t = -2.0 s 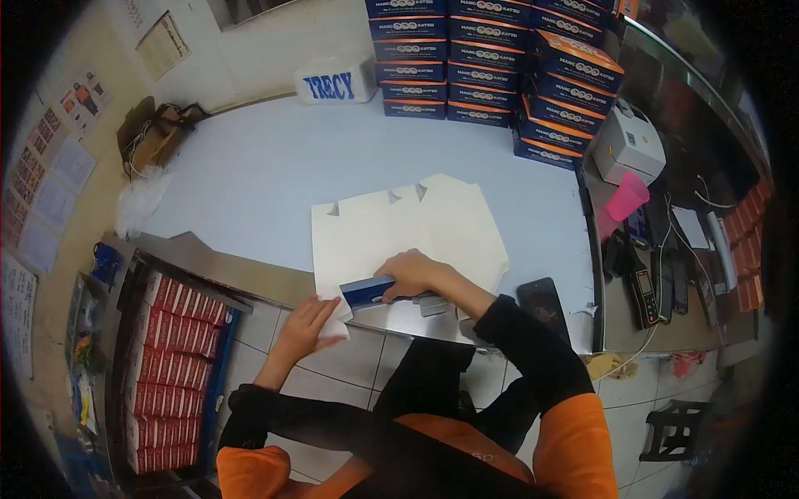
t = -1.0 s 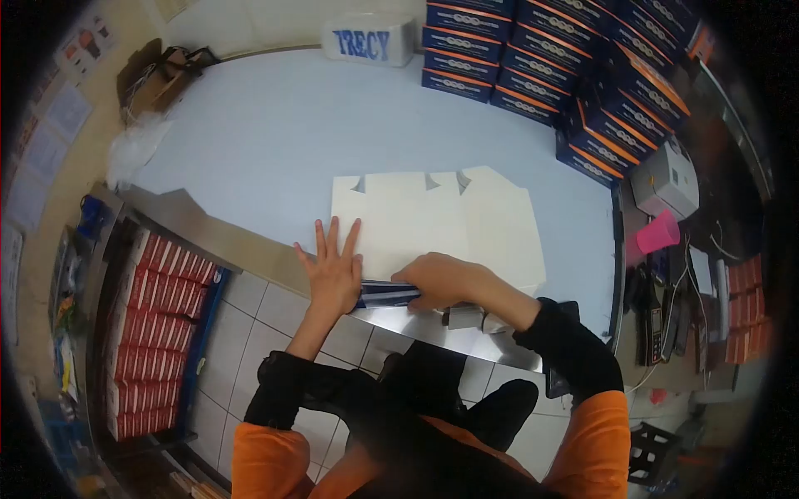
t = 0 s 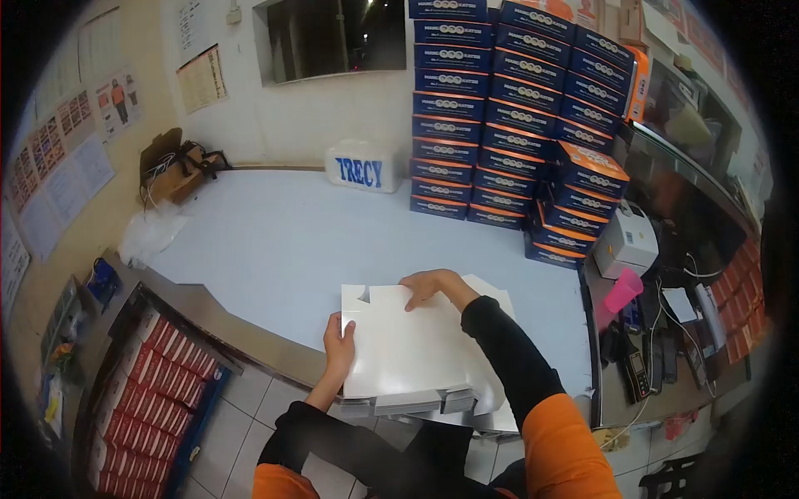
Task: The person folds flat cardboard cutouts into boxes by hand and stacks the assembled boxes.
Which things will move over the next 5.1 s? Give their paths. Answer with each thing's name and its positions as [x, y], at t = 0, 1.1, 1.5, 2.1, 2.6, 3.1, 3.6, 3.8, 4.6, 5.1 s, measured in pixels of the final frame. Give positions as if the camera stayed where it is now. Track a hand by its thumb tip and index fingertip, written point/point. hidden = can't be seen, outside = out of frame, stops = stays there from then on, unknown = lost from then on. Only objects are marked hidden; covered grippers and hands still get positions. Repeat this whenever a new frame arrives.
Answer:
stack of flat cardboard cutouts: [418, 343] [451, 354] [432, 359] [430, 360] [445, 357] [437, 359] [442, 359] [445, 360] stops
left hand: [354, 323]/[347, 313] [397, 354]/[402, 330] [387, 326]/[393, 316] [385, 326]/[390, 315] [396, 355]/[408, 325] [354, 319]/[349, 293] [359, 326]/[361, 314] [363, 352]/[363, 335] [366, 349]/[364, 326] [423, 426]/[439, 405]
right hand: [407, 307]/[402, 287] [408, 358]/[411, 330] [449, 319]/[436, 295] [445, 318]/[439, 311] [413, 325]/[411, 304] [407, 332]/[405, 324] [406, 330]/[406, 324] [406, 330]/[407, 325] [423, 326]/[416, 305] [491, 431]/[491, 396]

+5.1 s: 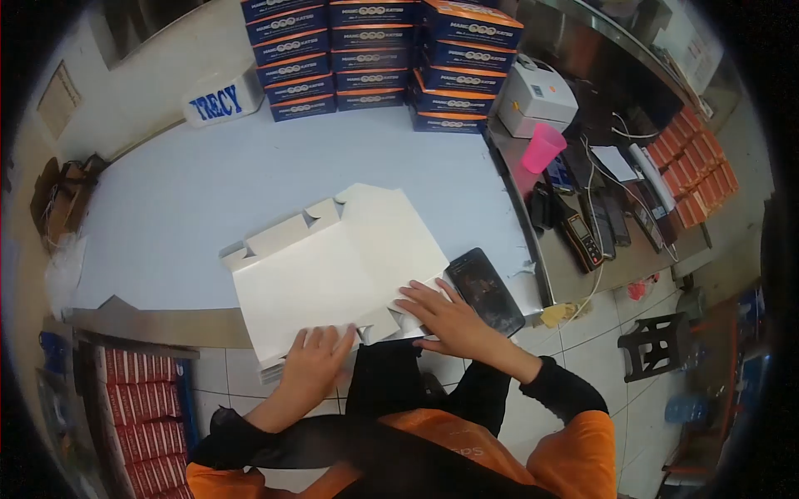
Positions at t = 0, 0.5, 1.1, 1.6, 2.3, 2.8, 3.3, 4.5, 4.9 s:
stack of flat cardboard cutouts: [337, 274] [337, 280] [346, 276] [359, 254] [330, 250] [324, 272] [315, 278] [351, 311] [359, 310]
left hand: [338, 359]/[344, 331] [306, 353]/[299, 343] [382, 333]/[374, 305] [372, 317]/[371, 275] [369, 327]/[380, 264] [315, 245]/[318, 210] [344, 239]/[351, 215] [302, 377]/[315, 343] [282, 371]/[301, 353]
right hand: [419, 343]/[401, 302] [401, 327]/[389, 305] [389, 324]/[380, 311] [399, 315]/[381, 297] [374, 232]/[367, 211] [361, 224]/[347, 204] [362, 230]/[352, 222] [338, 494]/[305, 479] outside

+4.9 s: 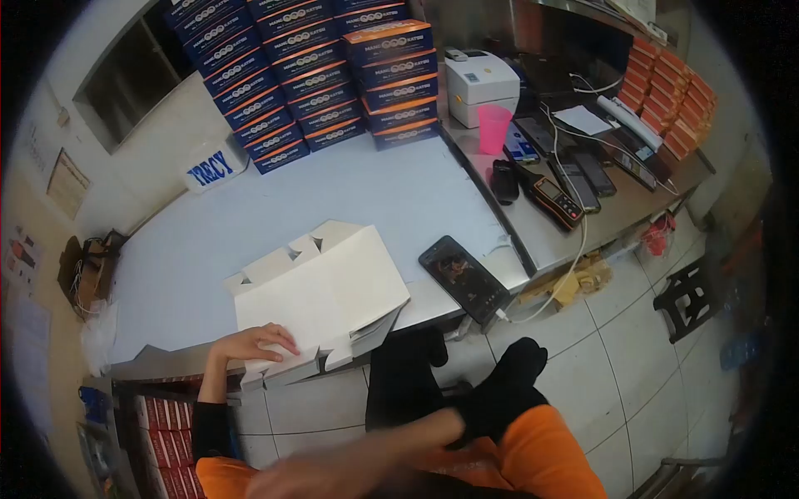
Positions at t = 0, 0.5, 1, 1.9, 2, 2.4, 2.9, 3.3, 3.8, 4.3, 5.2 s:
stack of flat cardboard cutouts: [320, 297] [325, 288] [312, 251] [324, 217] stops
blue and orange cardboard box: hidden hidden hidden [328, 263] [329, 260] [319, 272] [307, 280] [312, 268] [273, 273] [280, 276] [287, 274]
left hand: [280, 371]/[296, 354] [283, 377]/[295, 355] [305, 317]/[312, 304] [274, 314]/[274, 321] [285, 321]/[285, 328] [299, 322]/[303, 333] [238, 325]/[256, 312] [265, 305]/[257, 296] [199, 322]/[189, 303] [226, 313]/[221, 296] [295, 296]/[293, 310]
right hand: outside [302, 391]/[287, 382] [339, 323]/[331, 319] [337, 291]/[331, 259] [335, 273]/[333, 230] [327, 302]/[315, 276] [329, 297]/[320, 277] [341, 298]/[341, 288] [351, 253]/[340, 257] [353, 233]/[338, 225] [350, 253]/[347, 238]

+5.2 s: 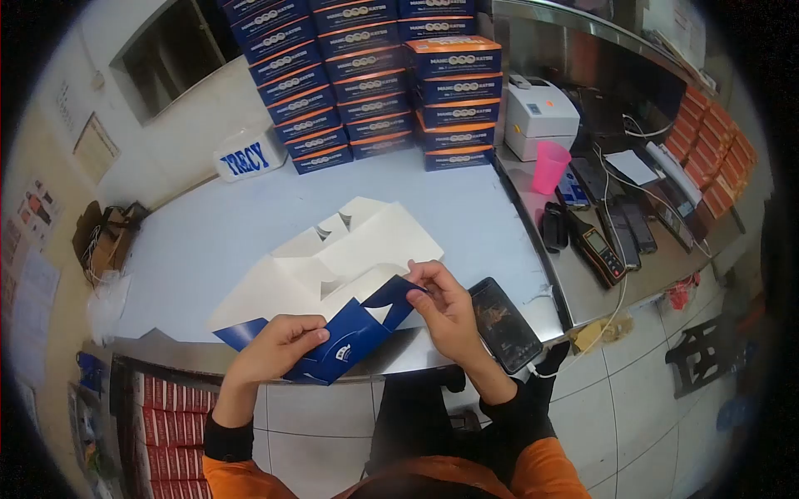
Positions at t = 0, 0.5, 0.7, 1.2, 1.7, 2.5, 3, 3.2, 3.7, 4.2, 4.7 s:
stack of flat cardboard cutouts: [365, 247] [365, 247] [365, 247] [365, 247] [365, 247] [365, 247] [365, 247] [365, 247] [341, 236] [313, 244] [313, 244]
blue and orange cardboard box: [325, 312] [325, 311] [317, 315] [314, 326] [332, 298] [340, 290] [350, 305] [354, 310] [369, 311] [370, 324] [375, 329]
left hand: [330, 335]/[324, 347] [335, 335]/[329, 349] [329, 329]/[323, 346] [338, 357]/[336, 359] [305, 344]/[293, 323] [268, 308]/[265, 307] [306, 334]/[293, 317] [333, 360]/[300, 340] [309, 310]/[293, 286] [299, 337]/[294, 327] [332, 349]/[315, 327]
right hand: [400, 300]/[398, 283] [400, 295]/[404, 281] [415, 302]/[420, 291] [354, 365]/[357, 347] [366, 350]/[379, 344] [383, 302]/[388, 265] [420, 281]/[416, 262] [433, 268]/[422, 258] [442, 271]/[434, 264] [434, 290]/[429, 276] [424, 314]/[426, 274]

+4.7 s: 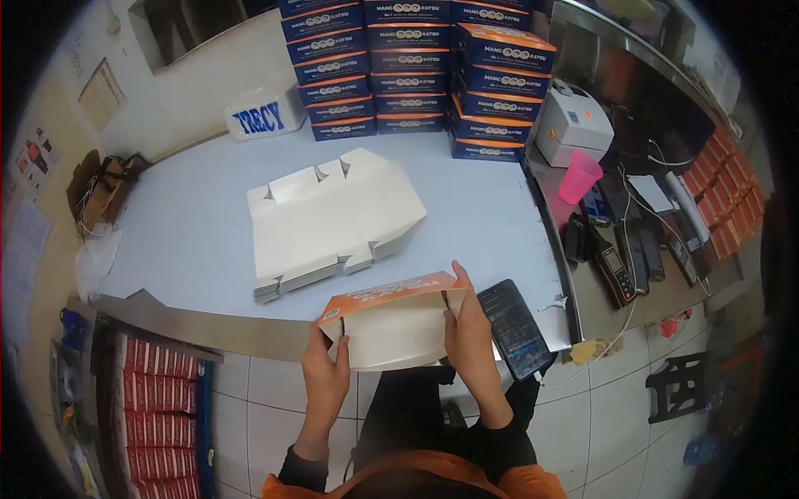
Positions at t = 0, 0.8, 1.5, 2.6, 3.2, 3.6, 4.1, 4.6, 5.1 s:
blue and orange cardboard box: [395, 322] [399, 330] [399, 330] [498, 22] [507, 25] [507, 25] [507, 25] [507, 25] hidden
blue and orange cardboard box: hidden hidden hidden hidden [294, 183] [400, 295] [378, 369] [400, 356] [401, 348]
left hand: [343, 338]/[328, 313] [354, 374]/[350, 331] [353, 375]/[351, 340] [313, 278]/[323, 258] [254, 204]/[252, 217] [343, 352]/[335, 357] [358, 414]/[325, 357] [245, 433]/[255, 389] [354, 407]/[355, 401]
right hand: [449, 312]/[457, 271] [444, 368]/[448, 327] [455, 368]/[456, 347] [521, 38]/[515, 7] [397, 292]/[356, 265] [435, 327]/[425, 271] [392, 415]/[382, 386] [440, 395]/[436, 369] [420, 412]/[423, 398]

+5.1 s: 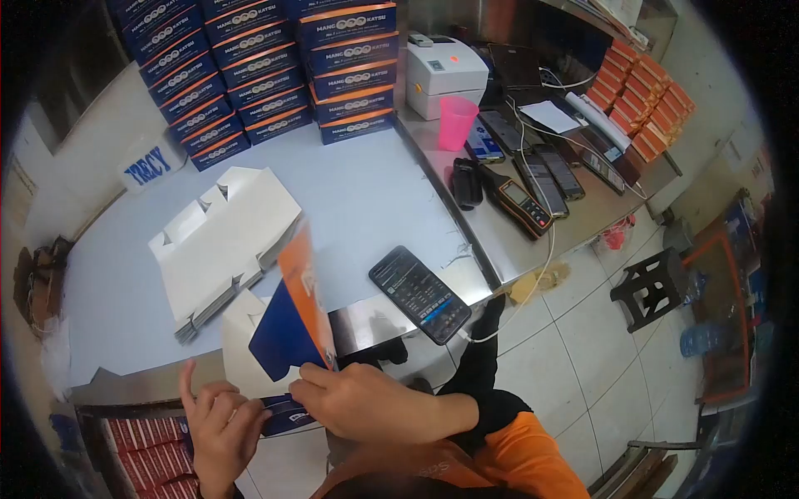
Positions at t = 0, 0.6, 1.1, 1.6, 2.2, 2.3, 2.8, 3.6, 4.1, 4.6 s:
blue and orange cardboard box: [277, 349] [228, 343] [232, 364] [236, 365] [225, 366] [229, 354] [236, 329] [269, 337] [267, 319] [276, 324]
left hand: [259, 416]/[251, 410] [162, 396]/[133, 358] [255, 419]/[251, 420] [243, 408]/[246, 406] [264, 420]/[266, 411] [244, 416]/[227, 388] [228, 386]/[211, 383] [218, 372]/[208, 361] [227, 365]/[196, 350] [233, 379]/[213, 361]
right hand: [318, 407]/[313, 393] [313, 321]/[290, 331] [299, 423]/[274, 384] [311, 360]/[313, 338] [282, 412]/[278, 394] [281, 394]/[284, 378] [294, 397]/[300, 392] [330, 309]/[312, 261] [315, 304]/[303, 252] [313, 341]/[308, 275]

